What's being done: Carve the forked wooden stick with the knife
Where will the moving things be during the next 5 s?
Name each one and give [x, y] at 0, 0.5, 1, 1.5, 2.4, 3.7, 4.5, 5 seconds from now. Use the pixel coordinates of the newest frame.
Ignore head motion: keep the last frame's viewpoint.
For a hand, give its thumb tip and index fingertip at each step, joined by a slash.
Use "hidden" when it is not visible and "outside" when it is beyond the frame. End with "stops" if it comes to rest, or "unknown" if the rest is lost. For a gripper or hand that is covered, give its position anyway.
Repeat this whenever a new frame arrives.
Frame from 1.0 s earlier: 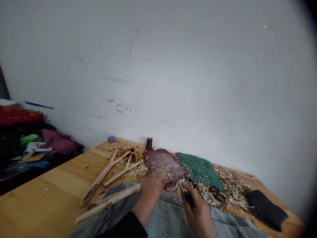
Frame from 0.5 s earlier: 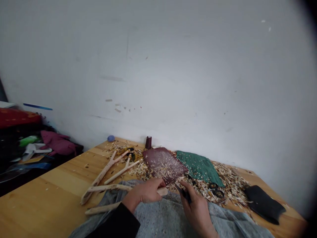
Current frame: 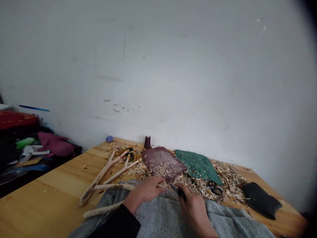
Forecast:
forked wooden stick with curved prongs: [131, 188] [139, 197] [138, 197] [138, 197] [141, 198] [142, 197] [141, 199] [142, 195]
left hand: [163, 189]/[163, 191] [169, 188]/[169, 189] [170, 189]/[169, 193] [175, 198]/[174, 197] [177, 192]/[173, 194] [177, 194]/[172, 188] [178, 192]/[174, 192] [180, 191]/[170, 189]
right hand: [184, 195]/[176, 185] [184, 198]/[175, 188] [185, 199]/[176, 192] [185, 199]/[177, 191] [188, 195]/[181, 191] [184, 196]/[178, 190] [187, 196]/[180, 194] [186, 195]/[180, 193]

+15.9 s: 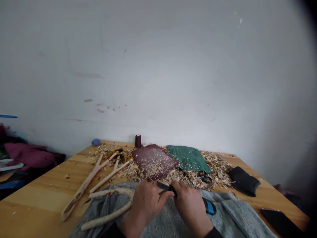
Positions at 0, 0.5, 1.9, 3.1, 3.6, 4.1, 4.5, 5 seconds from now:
left hand: [171, 191]/[167, 194] [171, 191]/[165, 193] [170, 190]/[164, 194] [165, 190]/[165, 187] [169, 192]/[165, 188] [170, 191]/[164, 194] [163, 188]/[163, 187] [162, 188]/[163, 182]

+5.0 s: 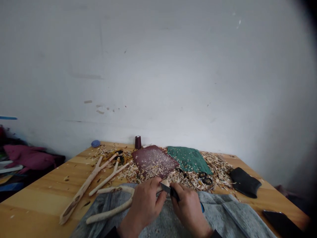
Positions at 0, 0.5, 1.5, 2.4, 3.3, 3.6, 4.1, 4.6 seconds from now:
knife with black and blue handle: [173, 192] [173, 192] [172, 192] [172, 192] [181, 187] [177, 190] [170, 191] [171, 190]
left hand: [162, 190]/[163, 184] [168, 196]/[165, 186] [170, 195]/[168, 193] [172, 196]/[164, 190] [165, 188]/[166, 178] [164, 192]/[162, 191] [161, 189]/[160, 190] [168, 196]/[162, 191]
right hand: [176, 194]/[169, 191] [174, 197]/[168, 192] [179, 194]/[171, 189] [178, 198]/[169, 191] [177, 183]/[175, 185] [175, 187]/[171, 185] [178, 195]/[171, 193] [178, 193]/[173, 188]

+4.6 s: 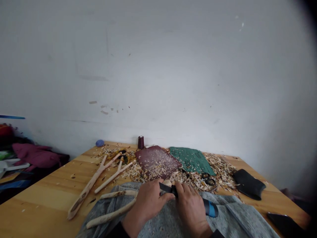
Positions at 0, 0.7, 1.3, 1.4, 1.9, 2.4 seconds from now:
knife with black and blue handle: [174, 190] [177, 189] [180, 185] [183, 183] [188, 185] [182, 191]
left hand: [172, 195]/[165, 190] [174, 193]/[167, 191] [174, 187]/[166, 187] [172, 184]/[164, 185] [169, 184]/[165, 186] [169, 195]/[171, 186]
right hand: [181, 192]/[176, 188] [184, 190]/[179, 180] [188, 186]/[183, 176] [190, 185]/[185, 175] [183, 182]/[181, 178] [174, 191]/[171, 184]

